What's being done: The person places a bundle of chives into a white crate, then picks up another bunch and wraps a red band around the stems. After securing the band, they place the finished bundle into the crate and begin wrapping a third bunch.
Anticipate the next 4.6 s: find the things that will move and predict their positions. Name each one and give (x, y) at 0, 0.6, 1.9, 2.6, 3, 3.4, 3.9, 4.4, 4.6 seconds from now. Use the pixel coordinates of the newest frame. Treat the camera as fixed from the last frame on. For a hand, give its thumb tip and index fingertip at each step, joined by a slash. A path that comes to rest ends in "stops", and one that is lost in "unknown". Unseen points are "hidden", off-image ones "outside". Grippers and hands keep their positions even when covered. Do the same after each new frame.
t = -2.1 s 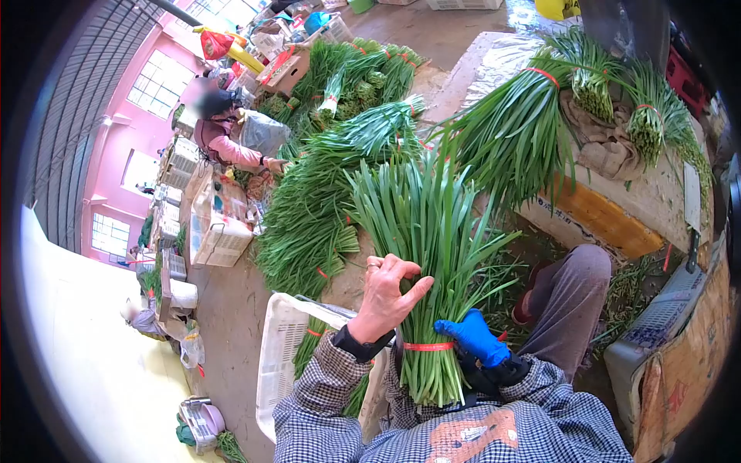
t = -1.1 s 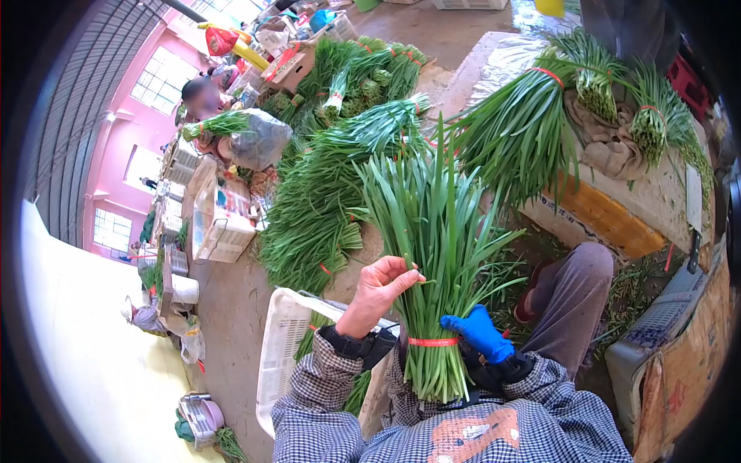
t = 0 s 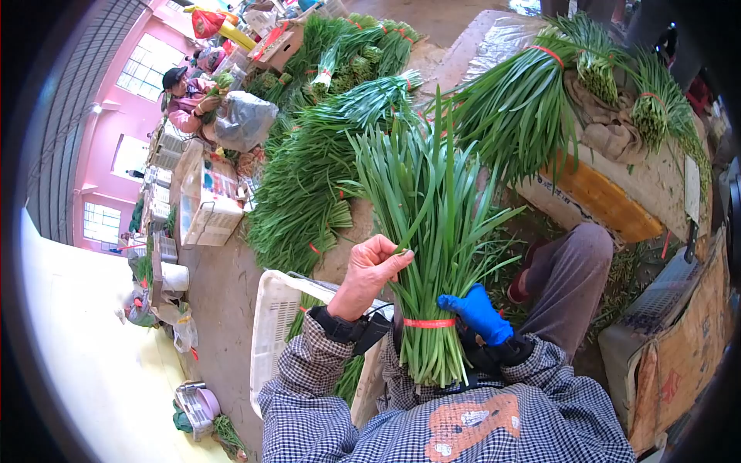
left hand: (409, 254)/(398, 257) (363, 218)/(363, 224) (416, 233)/(422, 222) (434, 271)/(411, 262) (429, 289)/(419, 287) (425, 298)/(424, 291) (424, 288)/(424, 291) (425, 276)/(425, 280) (417, 270)/(418, 274)
right hand: (436, 301)/(441, 269) (437, 303)/(446, 266) (438, 301)/(441, 274) (439, 299)/(439, 274) (440, 299)/(438, 276) (440, 301)/(439, 276) (440, 300)/(444, 268) (441, 298)/(455, 261) (442, 298)/(454, 263)

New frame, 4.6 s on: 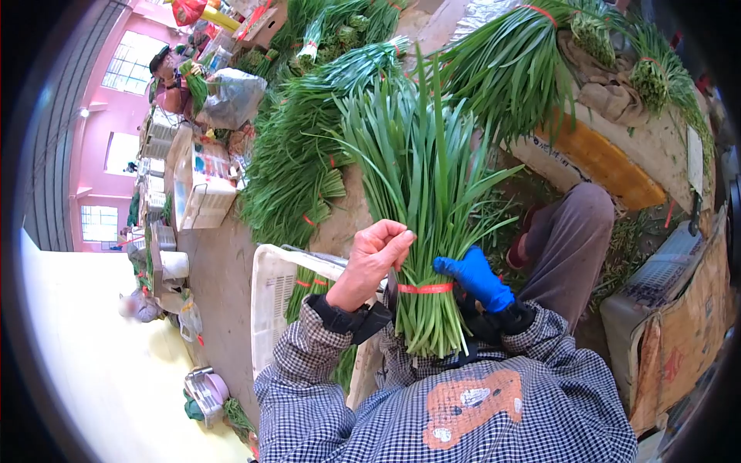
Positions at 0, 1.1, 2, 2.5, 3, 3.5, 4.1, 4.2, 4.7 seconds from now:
chive bundle with red band: (425, 210) (427, 202) (430, 202) (431, 201) (429, 203) (424, 204) (440, 202) (447, 199) (434, 200)
left hand: (405, 233)/(406, 236) (385, 130)/(391, 120) (390, 109)/(378, 84) (390, 92)/(391, 94) (417, 180)/(412, 164) (335, 187)/(323, 193) (429, 214)/(415, 187) (444, 214)/(427, 190) (407, 216)/(402, 200)
right hand: (434, 262)/(447, 225) (433, 264)/(442, 231) (434, 260)/(437, 235) (433, 262)/(437, 233) (434, 262)/(435, 233) (435, 262)/(436, 236) (453, 254)/(457, 230) (453, 252)/(454, 229) (454, 245)/(454, 232)

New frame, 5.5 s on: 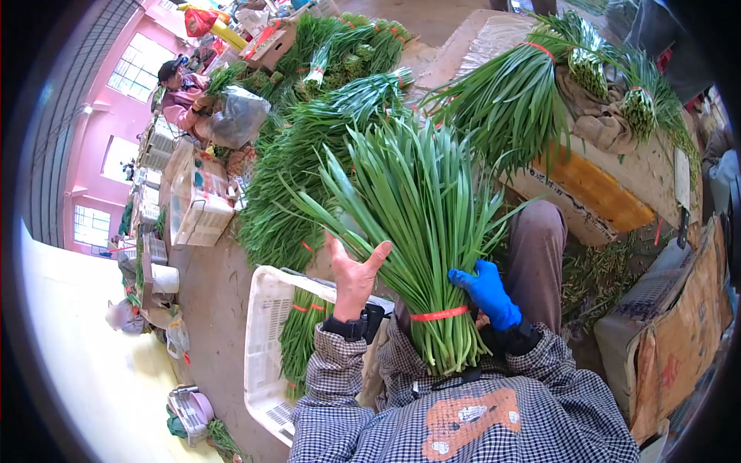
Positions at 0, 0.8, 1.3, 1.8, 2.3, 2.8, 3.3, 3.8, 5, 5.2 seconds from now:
left hand: (388, 246)/(344, 221) (343, 195)/(342, 178) (437, 246)/(455, 225) (401, 198)/(397, 186) (428, 199)/(406, 197) (406, 186)/(408, 191) (337, 161)/(346, 156) (324, 192)/(317, 175) (409, 182)/(404, 177) (409, 175)/(404, 173)
right hand: (451, 273)/(449, 264) (447, 274)/(445, 257) (448, 266)/(456, 237) (440, 261)/(447, 237) (443, 260)/(452, 232) stops

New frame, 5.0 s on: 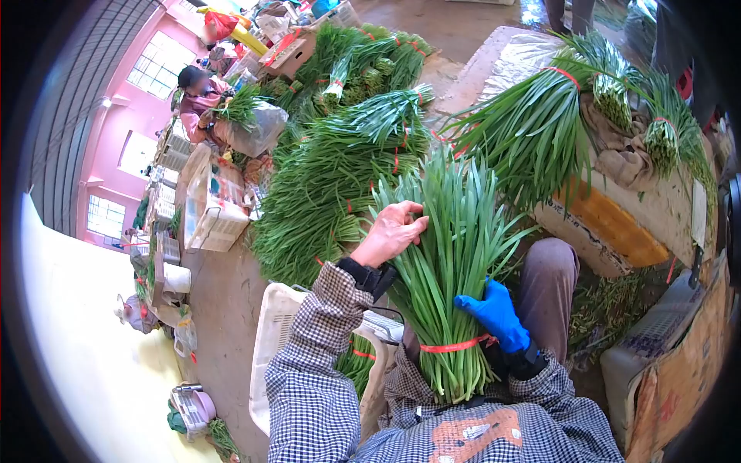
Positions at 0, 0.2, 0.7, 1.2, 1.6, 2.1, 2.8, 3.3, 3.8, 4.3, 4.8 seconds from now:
chive bundle with red band: (449, 273) (450, 272) (444, 273) (446, 274) (442, 273) (441, 275) (440, 275) (444, 273) (447, 273) (472, 274) (452, 277)
left hand: (426, 219)/(421, 212) (426, 212)/(422, 209) (409, 217)/(410, 218) (377, 193)/(386, 193) (354, 272)/(348, 274) (419, 279)/(399, 272) (405, 277)/(403, 277) (408, 288)/(409, 285) (393, 292)/(389, 286) (459, 292)/(453, 263) (441, 315)/(427, 285)
right hand: (457, 299)/(461, 277) (458, 298)/(464, 275) (457, 299)/(463, 279) (460, 298)/(465, 280) (460, 298)/(465, 282) (462, 299)/(467, 284) (462, 299)/(467, 284) (463, 299)/(468, 283) (472, 301)/(478, 285) (468, 317)/(473, 290) (462, 325)/(467, 298)

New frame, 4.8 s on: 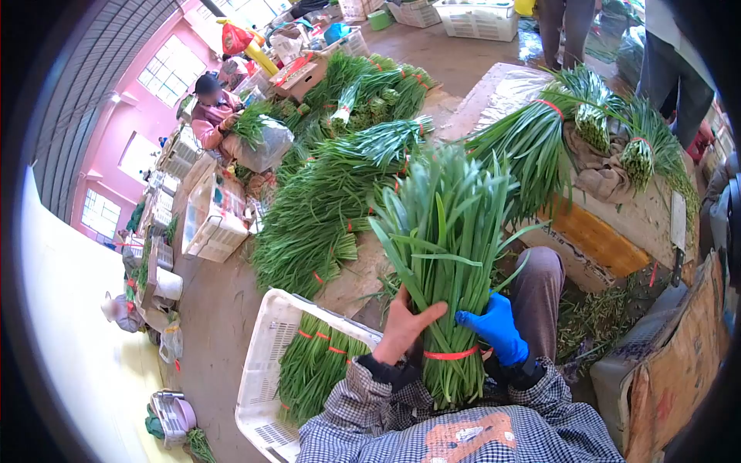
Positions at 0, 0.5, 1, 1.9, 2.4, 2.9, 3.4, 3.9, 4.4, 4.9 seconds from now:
chive bundle with red band: (449, 272) (448, 284) (451, 280) (452, 280) (449, 281) (454, 279) (449, 281) (449, 289) (454, 287) (454, 287)
left hand: (439, 305)/(426, 281) (407, 306)/(398, 295) (442, 285)/(433, 274) (390, 254)/(397, 252) (431, 280)/(433, 267) (445, 293)/(448, 289) (420, 327)/(408, 327) (443, 371)/(429, 364) (443, 319)/(436, 318) (460, 304)/(458, 301)
right hand: (459, 313)/(462, 292) (459, 306)/(463, 294) (455, 305)/(459, 291) (456, 304)/(458, 291) (455, 303)/(457, 289) (456, 304)/(458, 289) (458, 311)/(466, 282) (455, 349)/(481, 296) (463, 339)/(482, 296) (458, 340)/(483, 295)

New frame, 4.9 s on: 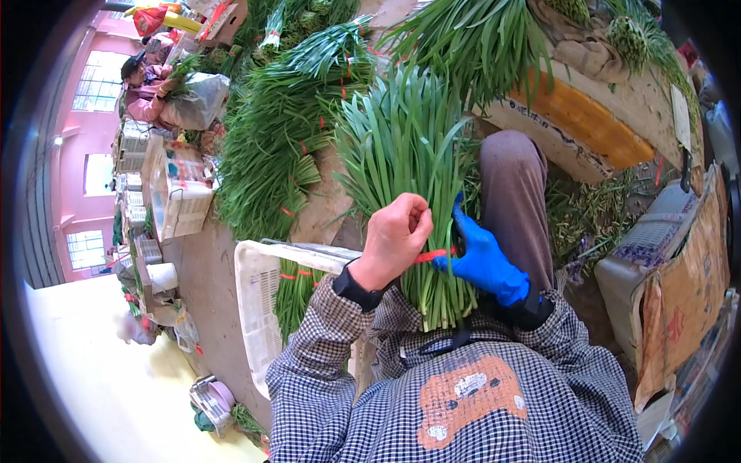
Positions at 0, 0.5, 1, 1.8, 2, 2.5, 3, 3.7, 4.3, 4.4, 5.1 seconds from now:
left hand: (427, 216)/(423, 212) (441, 225)/(430, 213) (443, 311)/(449, 302) (330, 241)/(326, 213) (362, 249)/(360, 236) (413, 253)/(410, 236) (430, 313)/(413, 309) (426, 313)/(418, 309) (443, 320)/(438, 293) (444, 323)/(443, 300) (431, 312)/(428, 302)
right hand: (434, 261)/(456, 198) (434, 246)/(451, 196) (439, 239)/(448, 199) (439, 239)/(446, 202) (431, 267)/(451, 202) (435, 266)/(449, 200) (434, 264)/(449, 201) (434, 266)/(447, 205) (434, 289)/(456, 210) (434, 286)/(456, 209) (443, 280)/(462, 213)

